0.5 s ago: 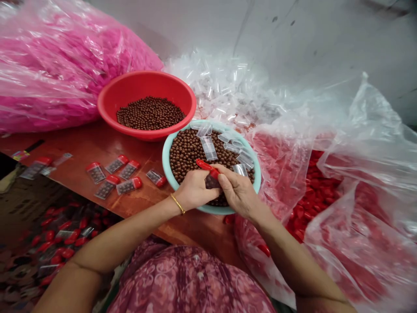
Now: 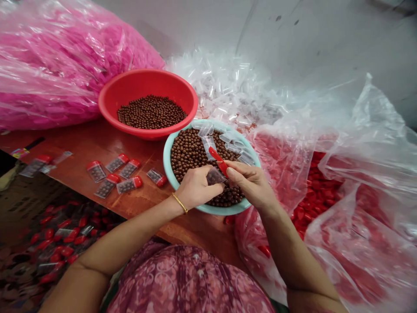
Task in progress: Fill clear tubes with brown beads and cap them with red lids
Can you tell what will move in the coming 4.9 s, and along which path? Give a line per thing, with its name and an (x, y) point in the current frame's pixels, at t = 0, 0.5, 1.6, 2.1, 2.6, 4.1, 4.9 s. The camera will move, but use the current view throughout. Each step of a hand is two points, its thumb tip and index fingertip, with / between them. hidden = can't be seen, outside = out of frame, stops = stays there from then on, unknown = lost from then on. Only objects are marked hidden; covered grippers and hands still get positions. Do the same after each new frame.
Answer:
clear plastic tube: (216, 177) (215, 184) (224, 174) (206, 171) (118, 154) (106, 152) (106, 152)
red plastic lid: (220, 163) (216, 170) (227, 165) (209, 162) (122, 150) (109, 144) (109, 144)
clear plastic tube: (209, 146) (209, 146) (209, 146) (209, 146) (209, 146) (217, 154) (218, 159)
red plastic lid: hidden hidden hidden hidden hidden (246, 137) (281, 165)
left hand: (221, 185)/(217, 183) (220, 187)/(218, 182) (232, 175)/(233, 172) (222, 170)/(217, 150) (139, 154)/(140, 136) (214, 158)/(207, 166) (216, 165)/(217, 163)
right hand: (225, 170)/(213, 168) (224, 181)/(211, 177) (217, 190)/(229, 156) (221, 189)/(243, 152) (299, 216)/(304, 216) (233, 133)/(236, 145) (280, 154)/(264, 163)

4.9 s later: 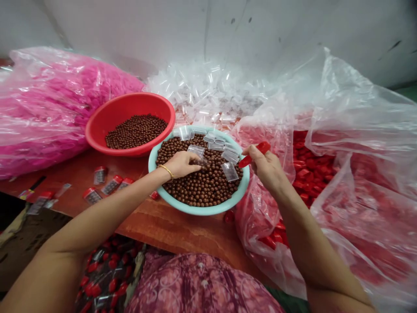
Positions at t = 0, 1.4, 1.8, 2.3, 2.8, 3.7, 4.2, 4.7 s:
clear plastic tube: (201, 162) (204, 173) (201, 177) (198, 180) (202, 183) (194, 195) (105, 180) (102, 181)
red plastic lid: (254, 155) (230, 153) (210, 170) (206, 170) (212, 176) (204, 189) (109, 174) (111, 174)
clear plastic tube: (195, 151) (195, 151) (195, 151) (195, 151) (195, 151) (195, 151) (195, 151) (192, 166)
left hand: (200, 168)/(202, 165) (207, 181)/(206, 176) (204, 183)/(206, 178) (207, 185)/(201, 183) (210, 189)/(204, 184) (202, 198)/(196, 199) (123, 172)/(117, 167) (189, 164)/(189, 165)
right hand: (248, 146)/(241, 156) (220, 163)/(219, 163) (205, 173)/(207, 184) (204, 174)/(194, 167) (208, 166)/(200, 167) (237, 155)/(197, 150) (286, 187)/(289, 196) (301, 185)/(309, 187)

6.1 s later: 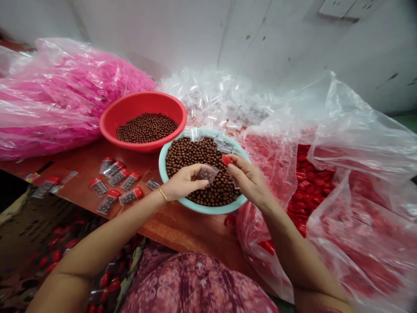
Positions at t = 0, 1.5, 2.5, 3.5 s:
clear plastic tube: (208, 173) (193, 161) (200, 168) (201, 179)
red plastic lid: (227, 160) (212, 165) (220, 148) (211, 174)
left hand: (211, 185)/(216, 173) (198, 168)/(197, 156) (202, 175)/(205, 164) (201, 186)/(198, 185)
right hand: (228, 164)/(221, 159) (212, 169)/(209, 171) (205, 154)/(208, 158) (207, 180)/(203, 168)

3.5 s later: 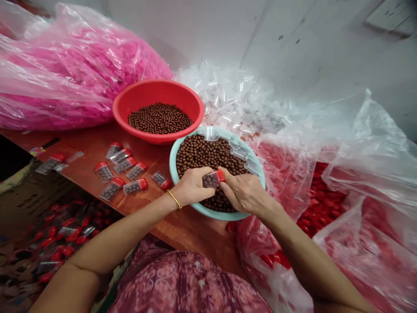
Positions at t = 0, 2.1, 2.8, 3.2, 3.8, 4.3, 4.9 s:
clear plastic tube: (210, 180) hidden (119, 164) stops
red plastic lid: (220, 176) hidden (125, 158) stops
clear plastic tube: hidden (254, 182) (256, 172) (245, 168) (227, 160) (216, 165) (220, 165)
red plastic lid: hidden hidden hidden hidden (340, 235) (261, 184) (237, 162)
left hand: (212, 187)/(209, 186) (173, 158)/(171, 147) (254, 177)/(241, 172) (214, 165)/(208, 168) (228, 170)/(231, 162) (217, 176)/(218, 168) (216, 170)/(219, 169)
right hand: (220, 183)/(215, 169) (254, 225)/(247, 222) (279, 230)/(283, 228) (280, 230)/(278, 227) (335, 224)/(325, 225) (247, 185)/(249, 183) (230, 164)/(227, 166)

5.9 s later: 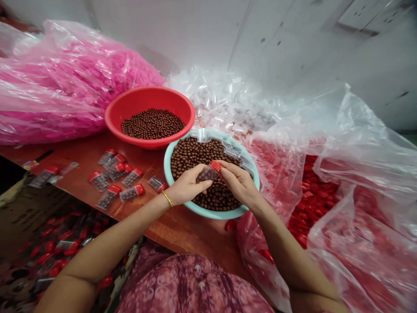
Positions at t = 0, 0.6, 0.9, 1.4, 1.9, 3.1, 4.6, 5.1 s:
clear plastic tube: (208, 175) (207, 184) (205, 190) (151, 176) (74, 167) stops
red plastic lid: (216, 166) (218, 181) (215, 190) (156, 169) (79, 159) stops
red plastic lid: hidden hidden hidden hidden hidden (318, 224) (220, 162) (221, 163)
left hand: (211, 183)/(213, 176) (218, 194)/(208, 189) (207, 197)/(207, 192) (184, 179)/(177, 178) (185, 164)/(182, 157) (212, 166)/(212, 170) (212, 167)/(210, 169) (216, 185)/(215, 174)
right hand: (220, 169)/(209, 164) (224, 165)/(209, 170) (209, 156)/(193, 151) (262, 166)/(241, 155) (293, 213)/(291, 214) (305, 219)/(301, 218) (225, 167)/(217, 163) (225, 171)/(216, 158)

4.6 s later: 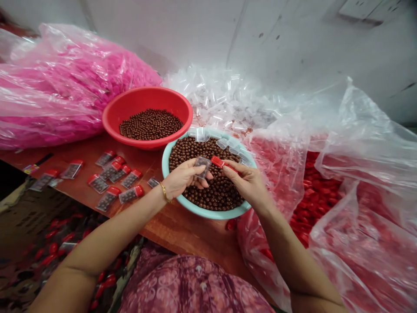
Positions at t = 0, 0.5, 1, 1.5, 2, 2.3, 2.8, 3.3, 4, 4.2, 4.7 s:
clear plastic tube: (202, 166) (207, 173) (205, 180) (202, 179) (207, 187) (207, 194) (141, 175) hidden hidden hidden (98, 180)
red plastic lid: (218, 162) (219, 163) (211, 174) (207, 174) (214, 185) (211, 191) (149, 166) hidden hidden hidden hidden
red plastic lid: hidden hidden hidden hidden hidden hidden hidden hidden hidden (299, 216) (344, 218)
left hand: (210, 168)/(208, 169) (214, 186)/(214, 174) (212, 186)/(207, 184) (205, 187)/(200, 186) (207, 196)/(202, 194) (207, 199)/(205, 196) (177, 176)/(170, 173) unknown
right hand: (223, 167)/(216, 163) (223, 171)/(214, 158) (217, 183)/(208, 167) (213, 184)/(210, 169) (229, 152)/(204, 154) (206, 156)/(191, 145) (326, 183)/(305, 167) (283, 215)/(282, 215) (294, 215)/(291, 213) (297, 215)/(295, 213) (340, 225)/(339, 229)

